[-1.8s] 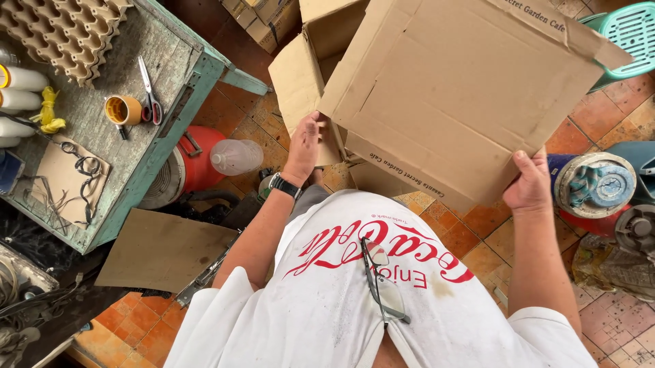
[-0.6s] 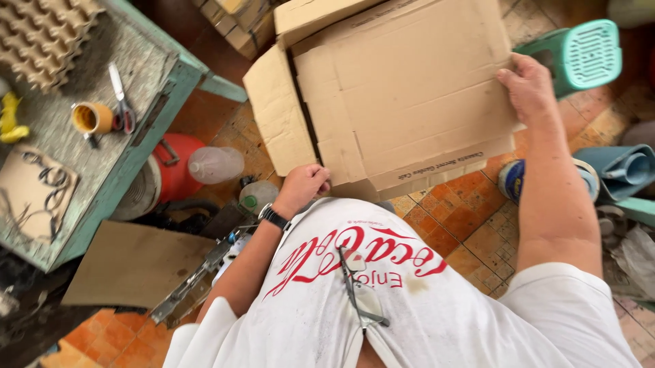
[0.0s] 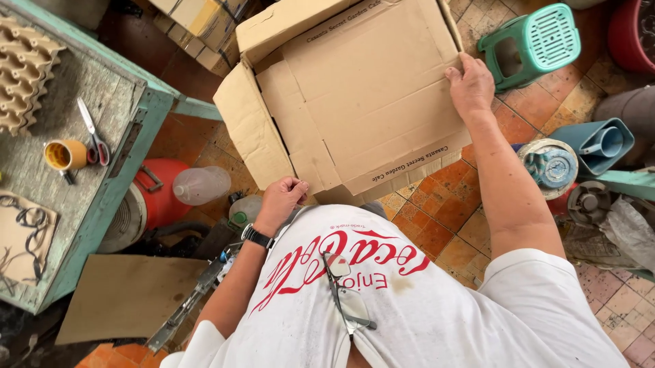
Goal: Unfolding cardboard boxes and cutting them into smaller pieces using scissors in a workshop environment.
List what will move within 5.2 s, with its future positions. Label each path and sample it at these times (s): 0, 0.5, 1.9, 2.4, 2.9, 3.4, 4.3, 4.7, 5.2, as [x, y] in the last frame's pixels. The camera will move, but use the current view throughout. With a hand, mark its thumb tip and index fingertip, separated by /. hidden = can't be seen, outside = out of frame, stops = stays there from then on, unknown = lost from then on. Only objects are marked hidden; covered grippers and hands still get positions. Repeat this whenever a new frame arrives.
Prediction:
flattened printed cardboard box: [363, 97] [371, 95] [353, 83] [353, 83] [353, 83] [353, 83] [353, 83] [353, 83] [358, 88]
black-handled scissors: [93, 135] [93, 135] [93, 135] [86, 119] [81, 115] [191, 139] [394, 154] [461, 168] [448, 155]
left hand: [306, 184]/[305, 192] [307, 186]/[305, 194] [167, 169]/[172, 166] [93, 134]/[79, 132] [92, 127]/[77, 132] [194, 150]/[198, 134] [314, 149]/[319, 133] [256, 142]/[251, 128] [269, 131]/[259, 120]
right hand: [449, 68]/[463, 52] [451, 67]/[459, 54] [495, 131]/[502, 126] [412, 229]/[421, 227] [376, 243]/[379, 241] [331, 186]/[319, 173] [384, 188]/[383, 160] [443, 176]/[451, 169] [427, 155]/[443, 154]

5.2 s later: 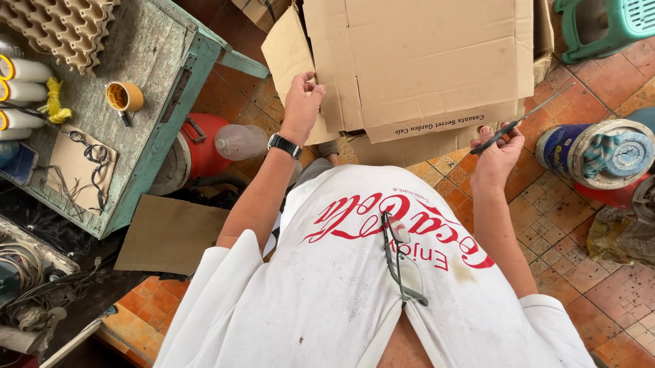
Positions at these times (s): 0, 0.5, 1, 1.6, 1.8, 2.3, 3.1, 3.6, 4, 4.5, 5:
flattened printed cardboard box: [422, 43] [424, 36] [414, 41] [428, 39] [431, 33] [414, 47] [372, 19] [389, 55] [390, 60] [386, 60] [385, 62]
black-handled scissors: [512, 126] [523, 113] [522, 109] [576, 105] [580, 115] [547, 129] [512, 136] [553, 59] [545, 25] [552, 11] [543, 17]
left hand: [321, 87]/[312, 74] [339, 98]/[329, 87] [336, 101]/[326, 92] [399, 66]/[404, 25] [500, 11]/outside [526, 30]/[518, 1] [512, 44]/[470, 47] [490, 133]/[478, 115] [470, 156]/[472, 126] [475, 148]/[473, 125] [476, 148]/[470, 122]
right hand: [488, 124]/[507, 124] [494, 113]/[516, 114] [492, 111]/[516, 111] [518, 107]/[543, 101] [515, 118]/[544, 110] [484, 133]/[507, 134] [475, 155]/[481, 133] [509, 86]/[517, 59] [509, 52]/[517, 29] [515, 37]/[518, 20] [502, 42]/[509, 37]

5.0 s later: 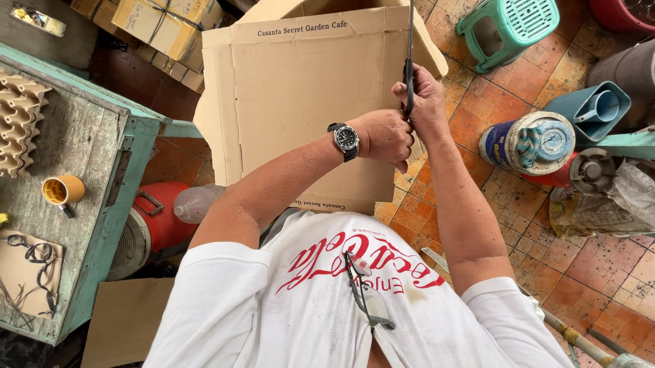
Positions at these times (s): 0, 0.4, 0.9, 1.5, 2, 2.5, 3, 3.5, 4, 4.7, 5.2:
flattened printed cardboard box: [307, 112] [305, 110] [312, 88] [321, 62] [336, 100] [327, 110] [321, 109] [322, 113] [321, 116] stops
black-handled scissors: [409, 63] [449, 76] [413, 163] [443, 102] [466, 144] [430, 212] [423, 200] [423, 200] [424, 202] [423, 196] [422, 196]
left hand: [404, 172]/[394, 151] [408, 163]/[397, 138] unknown
right hand: [391, 84]/[397, 78] [440, 87]/[427, 79] [416, 149]/[387, 141] [416, 121]/[424, 103] [442, 155]/[454, 143] [425, 225]/[418, 212] [416, 215]/[411, 200] [417, 214]/[411, 201] [413, 216]/[413, 210] [412, 210]/[410, 205] [410, 208]/[410, 208]

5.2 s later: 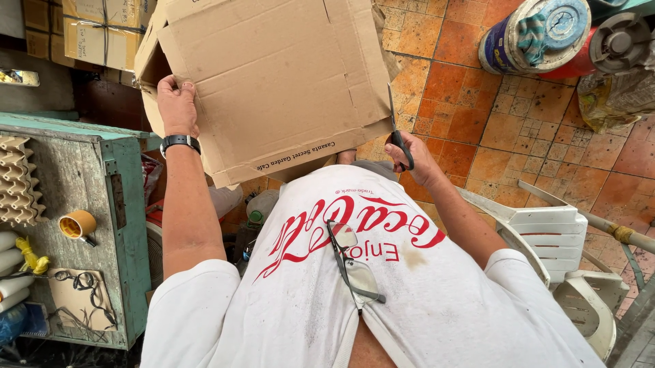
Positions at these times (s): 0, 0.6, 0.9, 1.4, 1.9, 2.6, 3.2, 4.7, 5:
flattened printed cardboard box: [274, 82] [279, 84] [282, 87] [289, 85] [272, 89] [274, 100] [272, 95] [277, 90] [276, 89]
black-handled scissors: [395, 131] [397, 127] [396, 128] [402, 118] [389, 123] [384, 120] [383, 108] [386, 79] [386, 76]
left hand: [188, 82]/[179, 75] [193, 85]/[183, 75] [196, 86]/[187, 78] [199, 87]/[190, 77] [180, 89]/[171, 78] [184, 106]/[174, 96] [178, 112]/[169, 101] [180, 108]/[173, 98] [179, 104]/[171, 94]
right hand: [385, 148]/[387, 147] [383, 141]/[388, 145] [382, 144]/[391, 150] [383, 128]/[389, 133] [377, 137]/[385, 134] [371, 137]/[378, 134] [368, 128]/[380, 129] [370, 94]/[384, 100] [370, 93]/[382, 96]

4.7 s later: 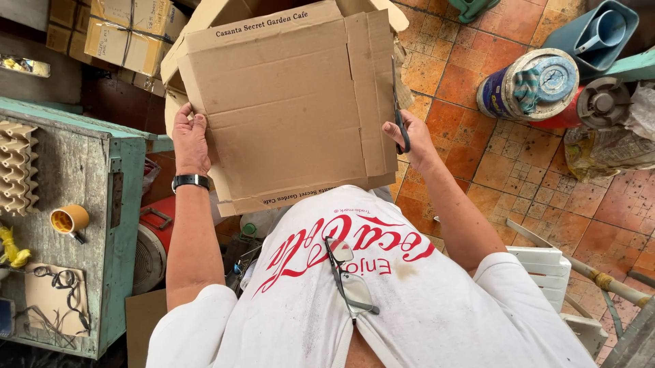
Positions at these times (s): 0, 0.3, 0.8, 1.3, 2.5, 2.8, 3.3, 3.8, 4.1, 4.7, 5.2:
black-handled scissors: [398, 110] [398, 108] [401, 97] [397, 96] [395, 91] [394, 91] [392, 89] [393, 81] [393, 67] [389, 58] [413, 68]
right hand: [382, 122]/[394, 129] [382, 121]/[392, 125] [384, 110]/[396, 117] [381, 113]/[394, 119] [381, 105]/[389, 110] [382, 103]/[391, 111] [377, 104]/[389, 112] [375, 92]/[390, 102] [377, 78]/[392, 88] [374, 68]/[390, 79] [396, 72]/[399, 82]

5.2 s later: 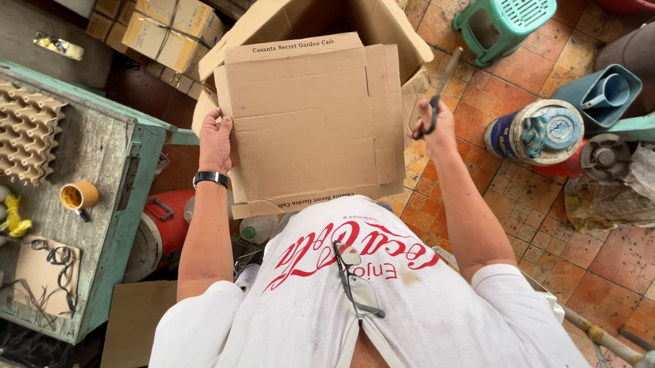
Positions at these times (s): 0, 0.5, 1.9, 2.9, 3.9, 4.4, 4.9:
flattened printed cardboard box: [310, 125] [254, 131] [70, 242] [165, 267] [169, 258] [197, 253] [186, 251]
black-handled scissors: [436, 98] [447, 175] [379, 84] [193, 164] [98, 152] stops
left hand: [224, 118]/[220, 109] [167, 153]/[161, 146] [31, 312]/[13, 312] [145, 291]/[126, 284] [147, 292]/[131, 286] [168, 290]/[154, 284] [165, 287]/[147, 281]
right hand: [420, 99]/[421, 110] [432, 172]/[438, 179] [369, 109]/[379, 89] [184, 174]/[176, 167] [289, 77]/[293, 71] [374, 76]/[379, 69] [359, 56]/[353, 55]

